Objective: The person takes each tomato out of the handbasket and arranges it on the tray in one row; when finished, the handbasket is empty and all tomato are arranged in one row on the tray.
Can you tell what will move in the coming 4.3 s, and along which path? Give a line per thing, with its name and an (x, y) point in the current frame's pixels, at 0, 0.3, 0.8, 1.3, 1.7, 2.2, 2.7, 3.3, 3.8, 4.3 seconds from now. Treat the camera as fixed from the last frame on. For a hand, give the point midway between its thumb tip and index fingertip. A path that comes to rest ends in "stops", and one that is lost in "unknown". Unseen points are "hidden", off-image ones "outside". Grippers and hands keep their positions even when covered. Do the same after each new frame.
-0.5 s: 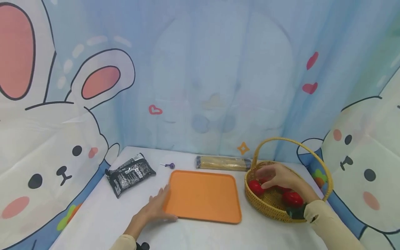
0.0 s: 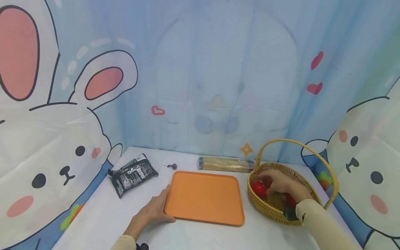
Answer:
red tomato: (259, 189) (259, 187) (259, 185) (260, 182) (255, 182) (226, 186) (202, 187) (190, 190) (181, 188) (180, 189)
right hand: (271, 185) (267, 188) (266, 184) (266, 180) (260, 180) (233, 182) (210, 185) (198, 188) (190, 186) (188, 185)

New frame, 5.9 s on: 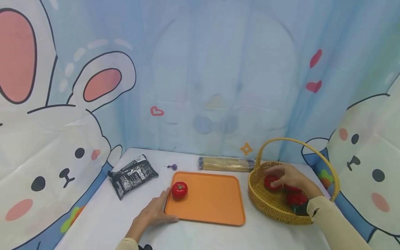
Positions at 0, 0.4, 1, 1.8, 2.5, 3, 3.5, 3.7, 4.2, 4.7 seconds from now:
red tomato: (273, 183) (272, 183) (270, 182) (249, 181) (204, 189) (198, 191) stops
right hand: (276, 177) (278, 178) (277, 178) (254, 181) (211, 186) (206, 188) (205, 187) (205, 187) (207, 184) (239, 170)

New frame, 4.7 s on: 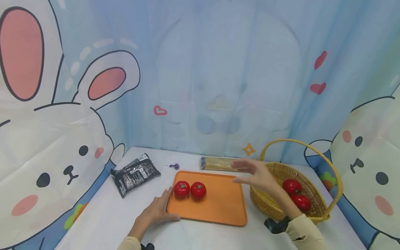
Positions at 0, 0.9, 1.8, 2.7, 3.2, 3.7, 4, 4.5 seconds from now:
red tomato: (292, 187) (289, 187) (288, 185) (277, 182) (269, 174) (258, 173) (248, 174) (226, 180)
right hand: (242, 170) (289, 175) (293, 172) (284, 178) (273, 172) (264, 172) (252, 173) (233, 179)

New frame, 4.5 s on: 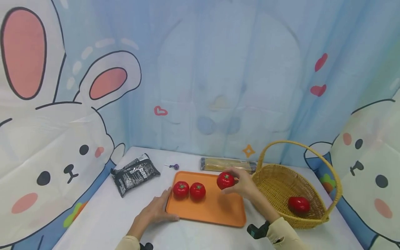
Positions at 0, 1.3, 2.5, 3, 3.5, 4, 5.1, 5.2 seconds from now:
red tomato: (226, 181) (215, 192) stops
red tomato: (299, 205) (299, 205) (299, 205) (299, 203) (287, 195) (276, 187) (265, 185) (262, 186)
right hand: (232, 180) (222, 189) (275, 174) (302, 192) unknown

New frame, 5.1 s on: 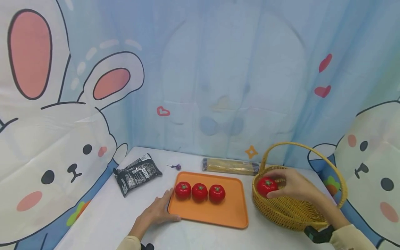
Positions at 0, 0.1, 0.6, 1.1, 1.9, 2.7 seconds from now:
red tomato: (267, 187) (264, 187) (248, 188) (239, 192) (236, 194) (236, 194)
right hand: (274, 184) (271, 184) (255, 185) (246, 188) stops

